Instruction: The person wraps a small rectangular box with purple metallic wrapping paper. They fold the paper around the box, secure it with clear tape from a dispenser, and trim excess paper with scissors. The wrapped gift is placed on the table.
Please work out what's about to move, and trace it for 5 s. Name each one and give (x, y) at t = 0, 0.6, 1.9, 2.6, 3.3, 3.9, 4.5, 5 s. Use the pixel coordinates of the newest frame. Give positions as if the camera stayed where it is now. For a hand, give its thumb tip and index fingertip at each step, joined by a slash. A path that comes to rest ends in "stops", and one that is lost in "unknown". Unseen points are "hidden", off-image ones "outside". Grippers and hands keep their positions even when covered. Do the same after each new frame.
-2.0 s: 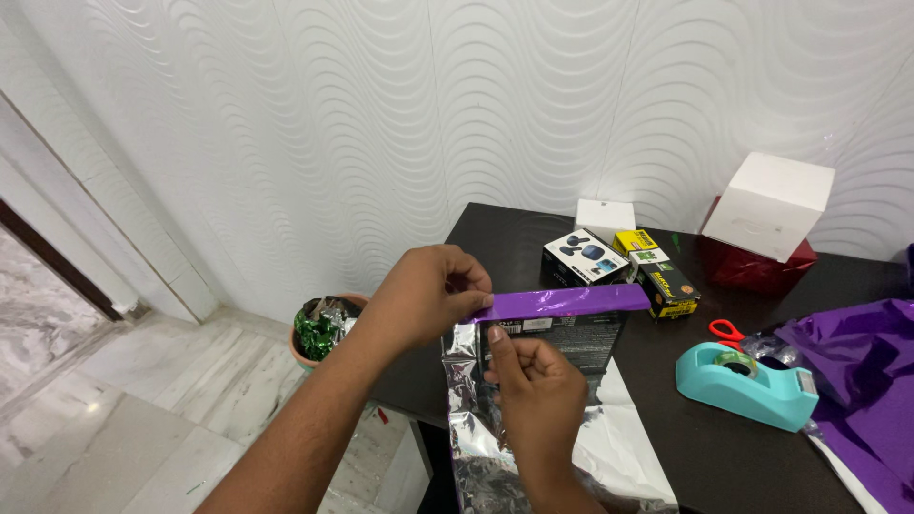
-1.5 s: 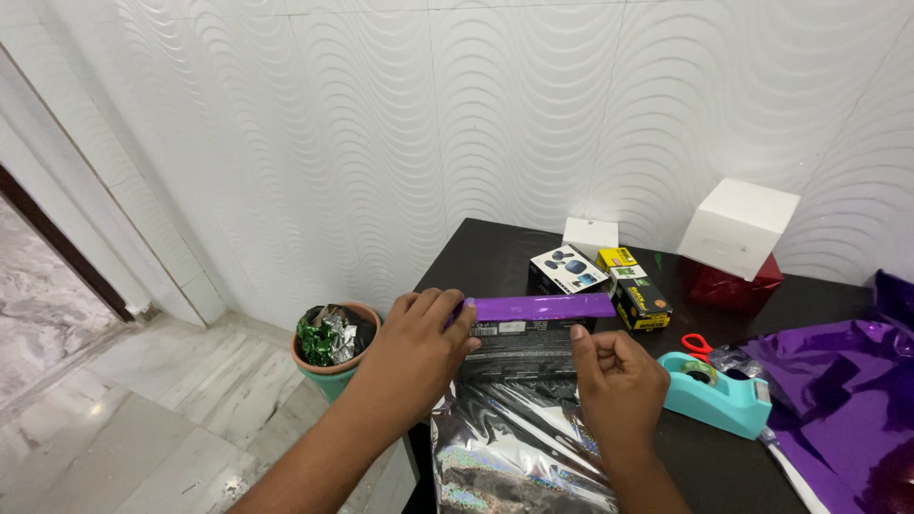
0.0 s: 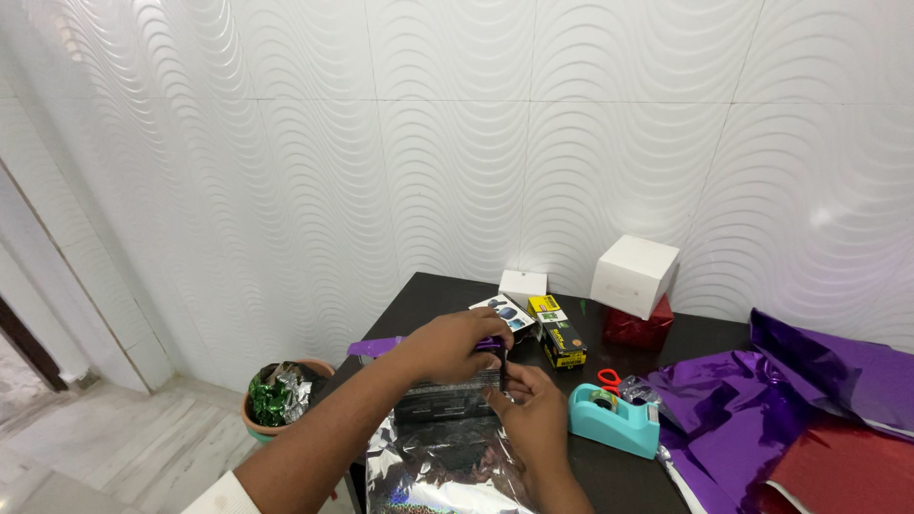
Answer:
black rectangular box: (448, 395) (461, 390) (461, 383) (486, 382) (449, 376) (418, 370) hidden hidden
purple metallic wrapping paper sheet: (446, 445) (449, 471) (429, 464) (420, 365) (467, 422) (473, 450) (425, 432) (410, 426)
left hand: (495, 367)/(505, 346) (430, 400)/(419, 359) (324, 513)/outside (390, 244)/(396, 256) (438, 296)/(449, 306) outside/(433, 496) (246, 509)/(248, 504) outside/(406, 438)
right hand: (484, 391)/(497, 367) (472, 396)/(506, 348) (487, 392)/(502, 360) (475, 400)/(504, 366) (493, 398)/(495, 369) (484, 400)/(485, 378) (484, 396)/(491, 372) (454, 426)/(462, 397)

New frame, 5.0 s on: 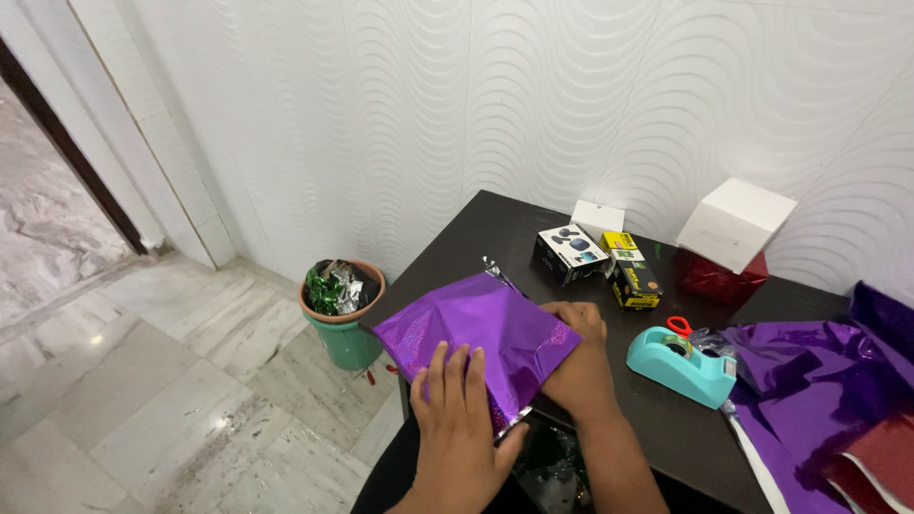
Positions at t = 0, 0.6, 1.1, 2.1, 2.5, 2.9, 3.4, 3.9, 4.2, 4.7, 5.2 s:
black rectangular box: hidden (482, 348) (470, 327) (464, 328) (466, 337) (464, 340) (465, 343) (466, 339) (463, 337) hidden hidden
purple metallic wrapping paper sheet: (478, 340) (443, 332) (379, 326) (364, 296) (362, 313) (360, 322) (350, 308) (363, 288) (426, 272) (482, 299) (515, 321)
left hand: (523, 429)/(477, 350) (374, 352)/(368, 343) (288, 320)/(291, 317) (262, 234)/(260, 242) (256, 277)/(277, 273) (266, 277)/(275, 258) (260, 258)/(276, 220) (300, 217)/(309, 177) (428, 214)/(460, 171) (588, 329)/(590, 308) (623, 416)/(647, 348)
right hand: (521, 347)/(532, 319) (533, 338)/(520, 324) (520, 364)/(499, 331) (517, 364)/(493, 338) (478, 376)/(493, 286) (477, 394)/(478, 295) (483, 396)/(479, 299) (485, 392)/(481, 298) (480, 387)/(483, 293) (504, 372)/(495, 322) (626, 304)/(608, 298)

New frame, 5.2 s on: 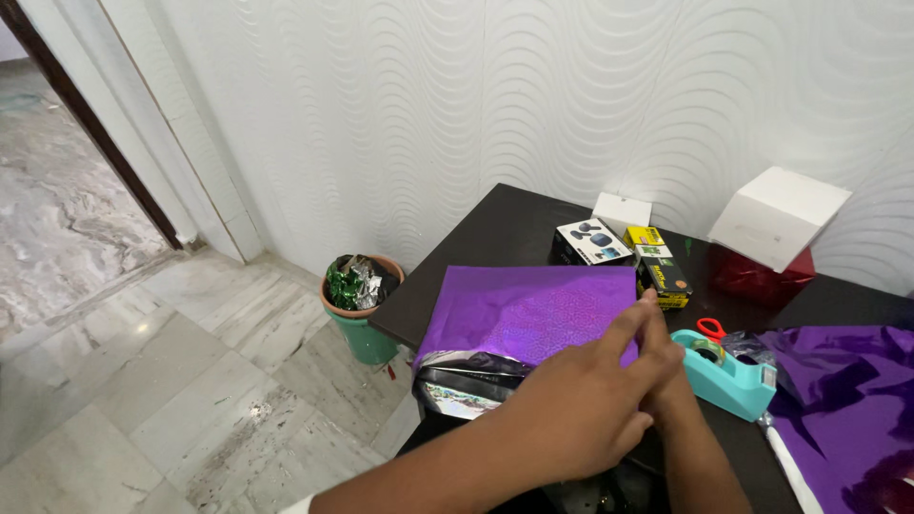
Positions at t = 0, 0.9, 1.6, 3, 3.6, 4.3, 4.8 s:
purple metallic wrapping paper sheet: (526, 317) (525, 335) (523, 358) (500, 329) (507, 342) (494, 349) (500, 343)
left hand: (637, 424)/(667, 350) (408, 386)/(409, 368) (414, 423)/(417, 402) (465, 340)/(471, 315) (478, 345)/(479, 319) (439, 331)/(430, 357) (459, 311)/(453, 337)
right hand: (648, 302)/(629, 295) (594, 337)/(611, 305) (590, 342)/(615, 301) (512, 346)/(533, 303) (556, 341)/(560, 306) (553, 334)/(553, 309) (556, 332)/(559, 309)

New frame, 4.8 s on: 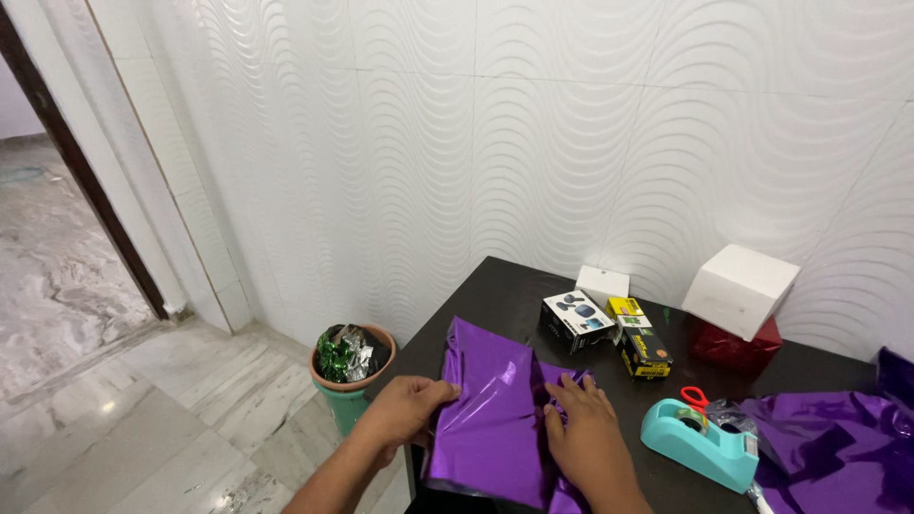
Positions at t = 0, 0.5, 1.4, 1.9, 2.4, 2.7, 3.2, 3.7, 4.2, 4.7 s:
purple metallic wrapping paper sheet: (494, 417) (456, 290) (433, 310) (413, 209) (515, 356) (531, 369) (548, 407) (544, 405) (521, 398) (513, 409)
left hand: (454, 385)/(449, 411) (417, 236)/(398, 212) (420, 233)/(406, 230) (411, 187)/(411, 177) (536, 395)/(536, 371) (571, 435)/(549, 393) (509, 363)/(515, 355) (507, 369)/(516, 346) (485, 377)/(483, 344) (476, 337)/(481, 323)
right hand: (548, 405)/(550, 381) (593, 368)/(593, 361) (550, 385)/(550, 384) (551, 377)/(549, 380) (608, 366)/(625, 366) (601, 373)/(651, 377) (592, 370)/(648, 350) (510, 377)/(514, 373) (521, 376)/(523, 359) (592, 394)/(592, 382)

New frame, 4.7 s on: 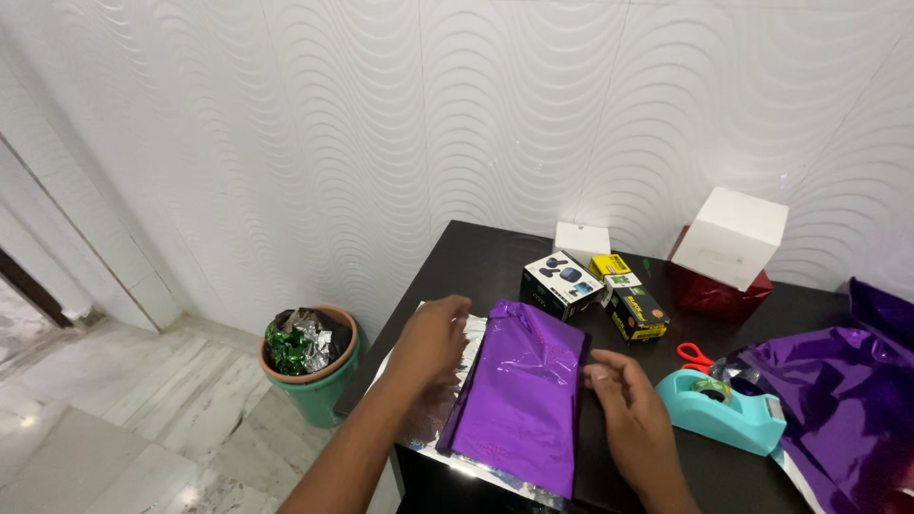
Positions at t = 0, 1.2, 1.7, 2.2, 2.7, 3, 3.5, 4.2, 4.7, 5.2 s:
purple metallic wrapping paper sheet: (511, 397) (505, 388) (512, 401) (504, 397) (508, 398) (507, 399) (507, 399) (506, 403) (489, 414) (492, 404)
left hand: (459, 323)/(462, 305) (482, 300)/(504, 291) (507, 317)/(510, 308) (505, 316)/(508, 310) (508, 319)/(510, 309) (498, 307)/(504, 298) (487, 307)/(497, 292) (475, 301)/(483, 295) (439, 358)/(455, 319) (448, 379)/(460, 351)
right hand: (597, 371)/(592, 355) (512, 434)/(533, 383) (562, 320)/(562, 303) (557, 334)/(561, 299) (562, 330)/(564, 304) (569, 327)/(572, 306) (573, 325)/(582, 306) (588, 320)/(596, 309) (585, 324)/(591, 313) (580, 374)/(576, 365)

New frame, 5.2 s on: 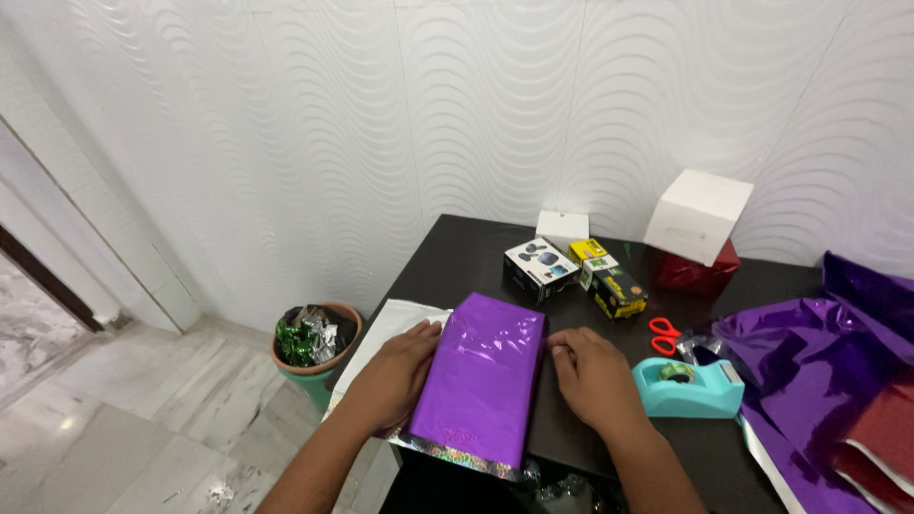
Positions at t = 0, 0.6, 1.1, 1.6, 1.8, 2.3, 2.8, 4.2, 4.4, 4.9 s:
purple metallic wrapping paper sheet: (474, 380) (491, 377) (496, 369) (500, 369) (503, 369) (502, 371) (502, 361) (496, 356) (491, 350) (484, 346)
left hand: (432, 356)/(444, 331) (443, 369)/(453, 334) (446, 355)/(457, 331) (453, 369)/(462, 330) (455, 371)/(463, 334) (453, 374)/(465, 332) (452, 380)/(462, 347) (439, 388)/(462, 362) (448, 387)/(464, 368) (469, 392)/(478, 370)
right hand: (557, 350)/(554, 342) (558, 367)/(558, 335) (562, 362)/(562, 353) (565, 360)/(564, 340) (566, 363)/(565, 337) (570, 366)/(566, 360) (565, 354)/(563, 347) (549, 337)/(544, 317) (525, 350)/(527, 319) (512, 372)/(516, 328)

